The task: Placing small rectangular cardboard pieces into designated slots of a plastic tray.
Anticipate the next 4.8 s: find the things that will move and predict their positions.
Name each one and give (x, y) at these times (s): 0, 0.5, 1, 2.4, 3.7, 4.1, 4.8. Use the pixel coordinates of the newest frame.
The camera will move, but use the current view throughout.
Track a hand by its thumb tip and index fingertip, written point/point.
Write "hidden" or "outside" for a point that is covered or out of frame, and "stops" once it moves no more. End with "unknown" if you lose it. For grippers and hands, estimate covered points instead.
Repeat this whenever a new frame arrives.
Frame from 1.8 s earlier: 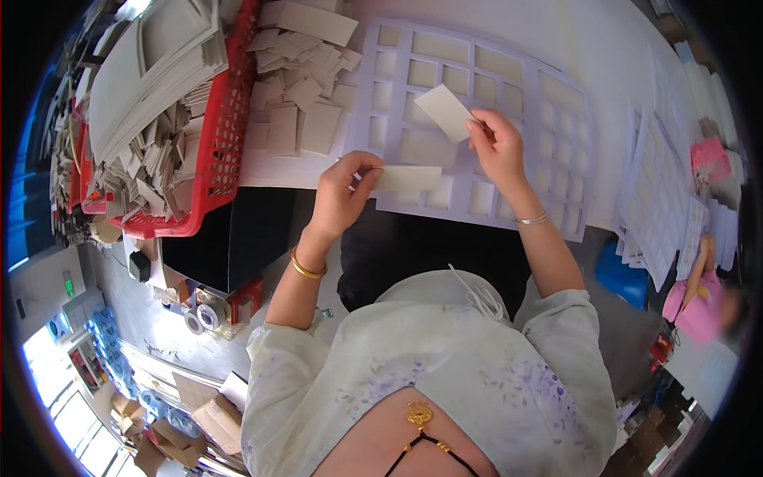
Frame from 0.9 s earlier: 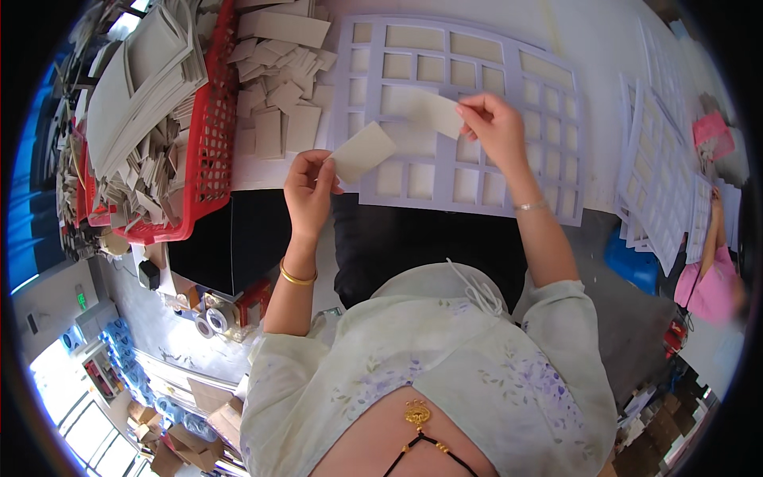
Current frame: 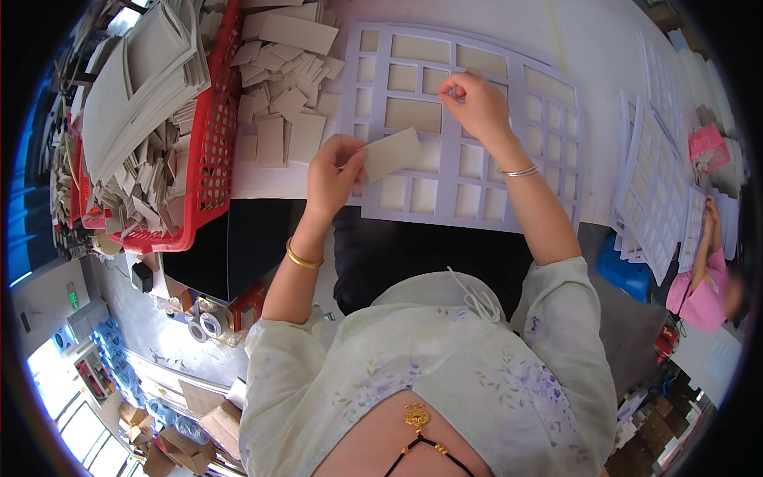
rectangular cardboard piece: (391, 154) (408, 152) (410, 153) hidden (411, 152) stops
left hand: (360, 150)/(360, 145) (381, 139)/(382, 135) (386, 136)/(387, 132) (257, 163)/(252, 152) (380, 186)/(390, 177) (385, 176)/(390, 169) (388, 188)/(394, 180)
right hand: (441, 100)/(446, 95) (441, 113)/(443, 116) (440, 115)/(442, 118) (341, 111)/(344, 96) (435, 188)/(433, 182) (430, 185)/(428, 178) (425, 182)/(427, 177)

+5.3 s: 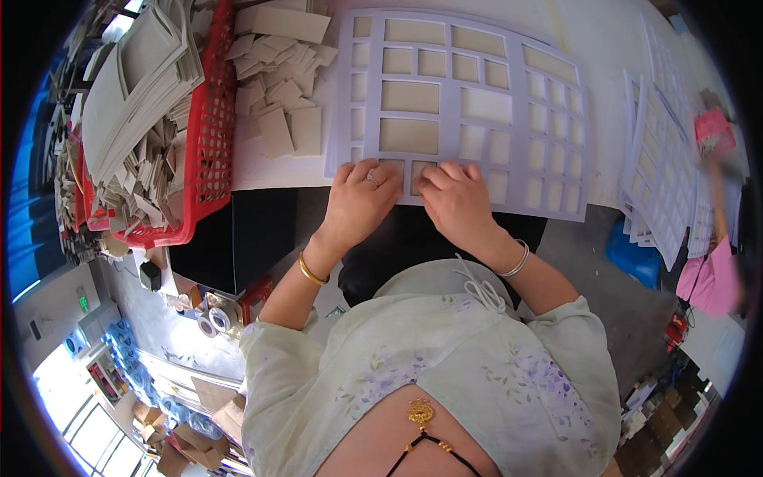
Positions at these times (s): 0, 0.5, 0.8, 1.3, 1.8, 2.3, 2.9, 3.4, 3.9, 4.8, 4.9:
white compartment tray: (465, 110) (465, 110) (487, 120) (665, 159) (671, 175) (671, 181) stops
rectangular cardboard piece: (410, 97) (410, 97) (415, 102) (625, 161) hidden hidden hidden hidden hidden hidden hidden
rectangular cardboard piece: (409, 136) (409, 136) (417, 140) (633, 203) hidden hidden hidden hidden hidden hidden hidden
small cardboard piece: (391, 174) (392, 177) (396, 183) (622, 245) hidden hidden hidden hidden hidden hidden hidden
small cardboard piece: (422, 176) (422, 179) (428, 183) (643, 241) hidden hidden hidden hidden hidden hidden hidden
long cardboard strip: (291, 24) (291, 24) (291, 24) (291, 24) (291, 24) (292, 26) (519, 37) (525, 46) (514, 42) hidden hidden
left hand: (390, 195)/(397, 179) (386, 198)/(362, 147) (375, 191)/(343, 139) (377, 186)/(347, 139) (381, 188)/(354, 141) (383, 190)/(355, 143) (377, 192)/(354, 147) (375, 191)/(355, 147) (376, 191)/(355, 147) (158, 182)/(147, 183) (172, 169)/(159, 167)
right hand: (428, 196)/(425, 190) (483, 225)/(474, 223) (541, 209)/(535, 207) (700, 237)/(698, 225) (678, 166)/(687, 174) (335, 27)/(352, 14) (548, 36)/(547, 34) (546, 46)/(543, 43) (524, 55)/(523, 57) (266, 69)/(252, 66) (203, 124)/(198, 121)

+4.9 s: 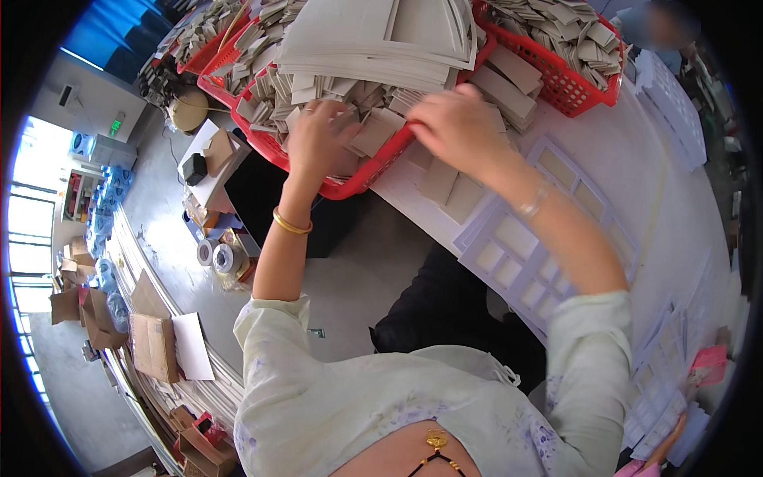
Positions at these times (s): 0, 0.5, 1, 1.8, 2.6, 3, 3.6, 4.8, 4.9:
small cardboard piece: hidden (343, 96) (365, 106) (533, 182) hidden hidden hidden hidden hidden
small cardboard piece: hidden hidden (509, 173) (553, 201) hidden hidden hidden hidden hidden
small cardboard piece: hidden hidden hidden hidden hidden hidden hidden (407, 155) (447, 180)
small cardboard piece: hidden hidden hidden hidden hidden hidden hidden (429, 108) (469, 145)
left hand: (352, 123)/(342, 109) (333, 104)/(326, 91) (353, 120)/(350, 98) (532, 169)/(537, 169) (526, 195)/(537, 191) (417, 159)/(428, 154) (269, 128)/(263, 117) (397, 164)/(393, 143) (428, 178)/(433, 156)
right hand: (424, 127)/(421, 120) (375, 139)/(377, 125) (522, 181)/(523, 175) (561, 193)/(565, 188) (547, 201)/(548, 200) (554, 199)/(555, 201) (388, 115)/(392, 105) (438, 114)/(448, 106) (467, 150)/(480, 140)

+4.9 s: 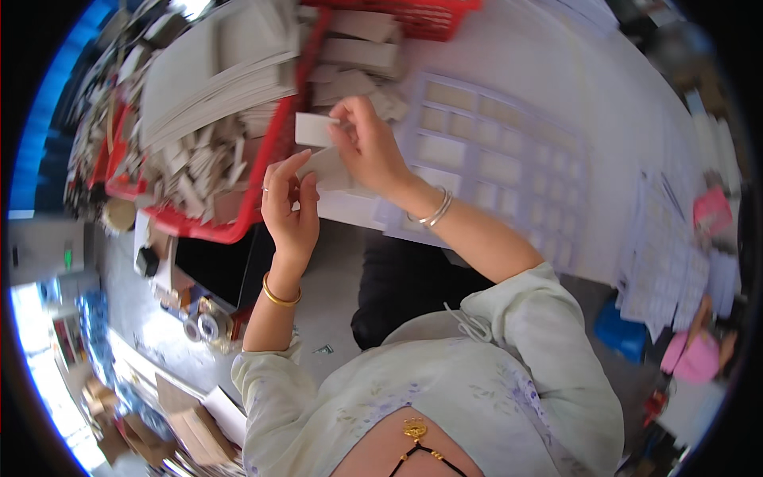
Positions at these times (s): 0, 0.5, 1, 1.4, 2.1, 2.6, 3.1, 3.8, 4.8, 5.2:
small cardboard piece: (324, 171) (479, 127) (482, 135) (485, 138) (492, 135) stops
small cardboard piece: (316, 130) (536, 138) (517, 142) stops
rectangular cardboard piece: (338, 164) (338, 164) (338, 164) (338, 164) (338, 164) (338, 165) (324, 158) (440, 186) stops
rectangular cardboard piece: (369, 171) (369, 171) (369, 171) (369, 171) (367, 171) (366, 171) (386, 145) (470, 147) (441, 152) (443, 152)
left hand: (313, 176)/(303, 155) (472, 119)/(475, 114) (479, 124)/(482, 123) (478, 133)/(484, 131) (390, 155)/(393, 148) (350, 183)/(322, 164) (330, 180)/(306, 156) (413, 195)/(430, 179) (405, 208)/(413, 192) (352, 140)/(348, 123)
right hand: (336, 129)/(343, 113) (541, 140)/(542, 132) (517, 134)/(513, 132) (512, 142)/(512, 138) (514, 144)/(516, 148) (375, 176)/(383, 155) (403, 144)/(408, 133) (482, 148)/(484, 135) (454, 161)/(455, 161) (406, 151)/(412, 148)

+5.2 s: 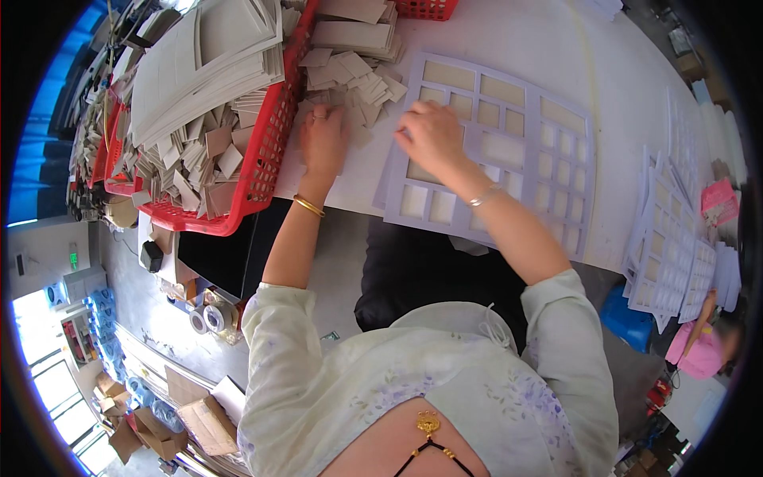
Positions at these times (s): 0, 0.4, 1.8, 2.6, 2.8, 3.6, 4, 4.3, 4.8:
white compartment tray: (496, 153) (496, 153) (496, 153) (496, 153) (496, 153) (496, 153) (509, 163) (551, 159) (673, 232)
long cardboard strip: (564, 117) (564, 117) (564, 117) (564, 117) (564, 117) (564, 117) (568, 115) (608, 84) (717, 209)
small cardboard piece: (432, 97) (432, 97) (432, 97) (432, 97) (432, 97) (432, 97) (431, 101) (464, 100) (647, 181)
small cardboard piece: (460, 106) (460, 106) (460, 106) (460, 106) (460, 106) (460, 106) (462, 108) (494, 102) (662, 191)
small cardboard piece: (489, 114) (489, 114) (489, 114) (489, 114) (489, 114) (489, 114) (491, 115) (525, 105) (677, 201)
small cardboard piece: (514, 122) (514, 122) (514, 122) (514, 122) (514, 122) (514, 122) (517, 123) (551, 108) (688, 211)
rectangular cardboard piece: (421, 171) (421, 171) (421, 171) (421, 171) (421, 171) (421, 171) (440, 171) (483, 177) (641, 235)
rectangular cardboard piece: (439, 134) (441, 134) (441, 134) (441, 134) (441, 134) (441, 134) (443, 135) (481, 137) (647, 209)
small cardboard piece: hidden hidden (408, 202) (412, 202) (411, 199) (406, 198) (402, 198) (434, 205) (623, 256)
small cardboard piece: hidden hidden (454, 197) (437, 207) (437, 206) (434, 204) (431, 204) (459, 209) (637, 265)
left hand: (345, 126)/(340, 109) (346, 130)/(338, 112) (395, 192)/(406, 177) (409, 200)/(415, 194) (406, 218)/(412, 206) (398, 222)/(390, 180) (393, 223)/(389, 181) (390, 218)/(386, 175) (393, 214)/(389, 175)
right hand: (400, 134)/(407, 131) (359, 142)/(371, 126) (465, 193)/(463, 187) (442, 209)/(444, 202) (442, 224)/(441, 215) (579, 245)/(590, 240) (597, 243)/(593, 240) (631, 260)/(629, 252) (703, 325)/(703, 320)

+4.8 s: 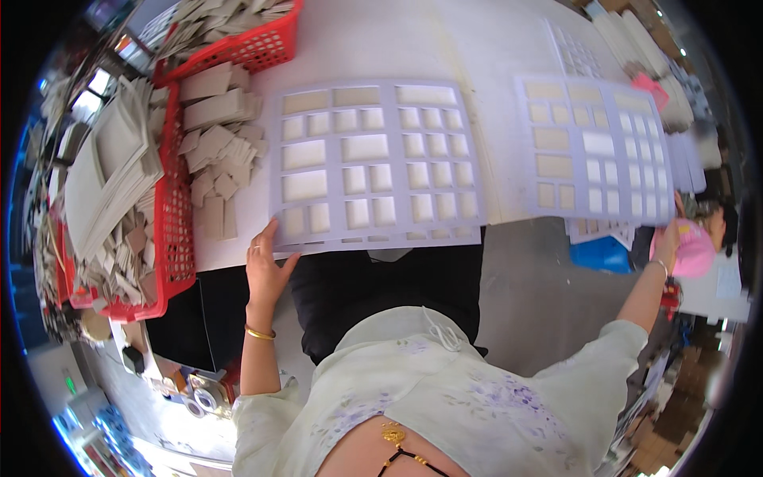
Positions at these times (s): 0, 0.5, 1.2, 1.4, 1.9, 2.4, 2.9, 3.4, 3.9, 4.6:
long cardboard strip: (206, 82) (206, 82) (211, 84) (286, 64) (433, 95) (426, 98) (426, 97) hidden hidden hidden
left hand: (297, 253)/(277, 220) (300, 254)/(277, 221) (304, 260)/(286, 229) (301, 259)/(284, 228) (294, 261)/(280, 233) (294, 262)/(281, 233) (300, 260)/(284, 230) (185, 274)/(177, 277) (104, 295)/(99, 309) (92, 285)/(96, 284)
right hand: (672, 215)/(670, 211) (493, 76)/(494, 68) (239, 91)/(243, 65) (322, 74)/(317, 48) (466, 110)/(457, 88) (454, 109)/(446, 94) (457, 111)/(444, 104) (308, 110)/(298, 106) (137, 233)/(130, 235) (152, 222)/(147, 219)

